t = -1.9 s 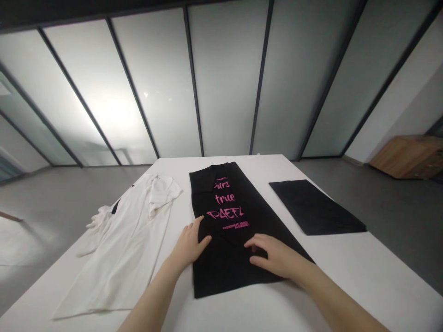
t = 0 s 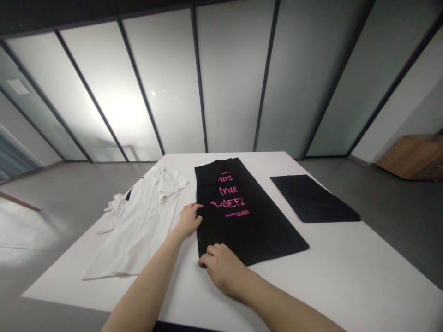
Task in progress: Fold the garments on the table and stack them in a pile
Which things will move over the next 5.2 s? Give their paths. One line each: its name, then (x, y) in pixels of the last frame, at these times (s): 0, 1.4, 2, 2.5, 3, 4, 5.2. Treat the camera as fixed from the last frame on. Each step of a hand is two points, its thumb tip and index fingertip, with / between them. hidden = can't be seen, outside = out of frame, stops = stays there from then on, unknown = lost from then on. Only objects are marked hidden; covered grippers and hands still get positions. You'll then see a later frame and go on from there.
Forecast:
black T-shirt with pink lettering: (233, 205) (233, 212) (234, 222) (243, 222) (244, 219) (236, 215) (236, 210)
left hand: (198, 217)/(203, 207) (198, 207)/(200, 203) (196, 189)/(195, 190) (218, 175)/(216, 173) (224, 193)/(225, 187) (222, 185)/(221, 181) (227, 193)/(221, 186)
right hand: (206, 265)/(199, 266) (209, 306)/(197, 312) (215, 319)/(200, 323) (251, 270)/(252, 275) (240, 248)/(231, 240) (248, 256)/(240, 252) (213, 263)/(212, 239)

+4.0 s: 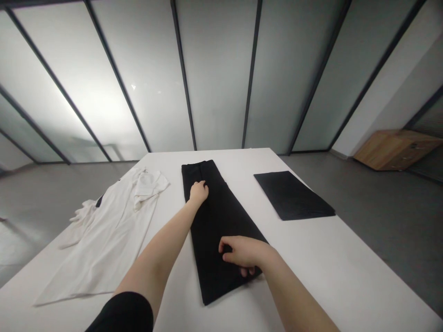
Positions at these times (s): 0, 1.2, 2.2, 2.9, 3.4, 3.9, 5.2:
black T-shirt with pink lettering: (218, 217) (218, 211) (218, 211) (214, 209) (211, 223) (209, 231) (209, 231)
left hand: (205, 186)/(204, 181) (210, 194)/(204, 186) (225, 235)/(219, 216) (241, 277)/(236, 264) (220, 315)/(223, 306) (204, 217)/(204, 207) (209, 196)/(205, 190)
right hand: (226, 260)/(220, 256) (190, 271)/(191, 244) (220, 221)/(225, 234) (240, 217)/(242, 213) (243, 243)/(239, 245) (218, 227)/(213, 228) (206, 253)/(198, 242)

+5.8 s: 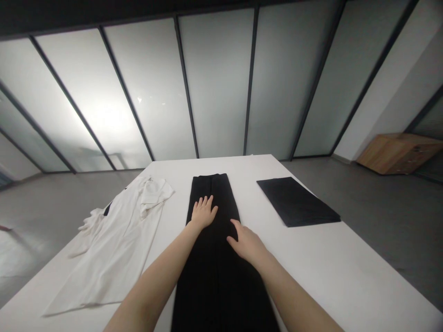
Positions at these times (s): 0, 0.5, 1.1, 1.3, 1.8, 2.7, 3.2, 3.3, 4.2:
black T-shirt with pink lettering: (215, 240) (215, 240) (214, 239) (215, 258) (216, 265) (217, 265) (219, 277) stops
left hand: (215, 207)/(211, 197) (193, 224)/(189, 216) (196, 229)/(195, 227) (196, 246)/(196, 244) (194, 252)/(196, 251) (191, 229)/(189, 222) (190, 260)/(191, 254) (192, 246)/(188, 250) (206, 229)/(204, 218)
right hand: (230, 237)/(232, 220) (235, 226)/(235, 214) (237, 227)/(233, 226) (237, 245)/(238, 245) (241, 252)/(238, 249) (238, 232)/(234, 222) (244, 255)/(241, 255) (241, 243)/(242, 249) (220, 223)/(218, 221)

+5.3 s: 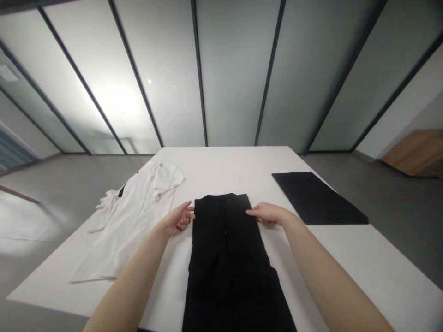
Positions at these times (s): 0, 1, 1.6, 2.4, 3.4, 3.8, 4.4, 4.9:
black T-shirt with pink lettering: (228, 264) (228, 260) (230, 264) (230, 266) (225, 195) (226, 212) stops
left hand: (192, 201)/(194, 209) (191, 198)/(193, 202) (201, 213)/(201, 201) (204, 207)/(205, 208) (205, 146)/(204, 138) (203, 198)/(205, 189) (202, 211)/(199, 205) (201, 217)/(204, 222)
right hand: (244, 213)/(258, 219) (251, 187)/(242, 194) (243, 206)/(242, 196) (242, 209)/(238, 205) (248, 143)/(244, 137) (251, 204)/(249, 195) (250, 220)/(252, 207) (251, 224)/(246, 223)

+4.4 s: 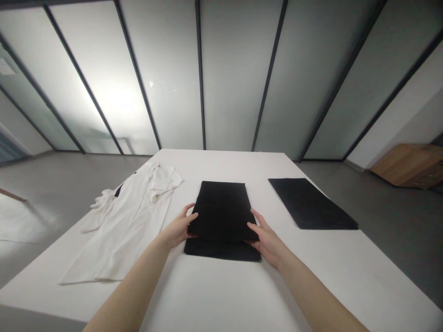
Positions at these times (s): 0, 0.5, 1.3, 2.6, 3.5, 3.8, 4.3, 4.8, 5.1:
black T-shirt with pink lettering: (223, 217) (223, 218) (221, 199) (221, 192) stops
left hand: (200, 213)/(197, 207) (199, 218)/(202, 224) (211, 201)/(210, 198) (203, 208)/(202, 203) (203, 214)/(199, 203) (201, 211)/(199, 202) (198, 212)/(200, 205) (201, 214)/(206, 207) (197, 212)/(206, 207)
right hand: (247, 223)/(249, 211) (248, 227)/(243, 226) (235, 199)/(235, 195) (247, 209)/(243, 201) (245, 213)/(243, 206) (248, 211)/(243, 207) (250, 213)/(245, 209) (242, 215)/(236, 207) (243, 212)/(237, 209)

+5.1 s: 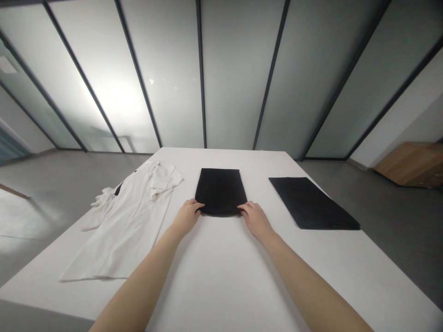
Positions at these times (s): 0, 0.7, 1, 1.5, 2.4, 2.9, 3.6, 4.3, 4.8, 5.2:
black T-shirt with pink lettering: (221, 192) (222, 202) (221, 201) (221, 202) (221, 204) (222, 223) stops
left hand: (197, 211)/(206, 206) (199, 206)/(199, 199) (196, 208)/(195, 202) (206, 216)/(204, 212) (205, 231)/(210, 229) (216, 221)/(221, 212) (196, 205)/(196, 200) (197, 213)/(192, 219) (203, 208)/(195, 211) (204, 209)/(201, 204)
right hand: (243, 211)/(237, 208) (240, 211)/(235, 210) (237, 216)/(232, 216) (238, 212)/(240, 221) (233, 227)/(231, 229) (226, 225)/(221, 219) (240, 214)/(242, 202) (246, 219)/(251, 214) (243, 215)/(245, 208) (244, 216)/(241, 206)

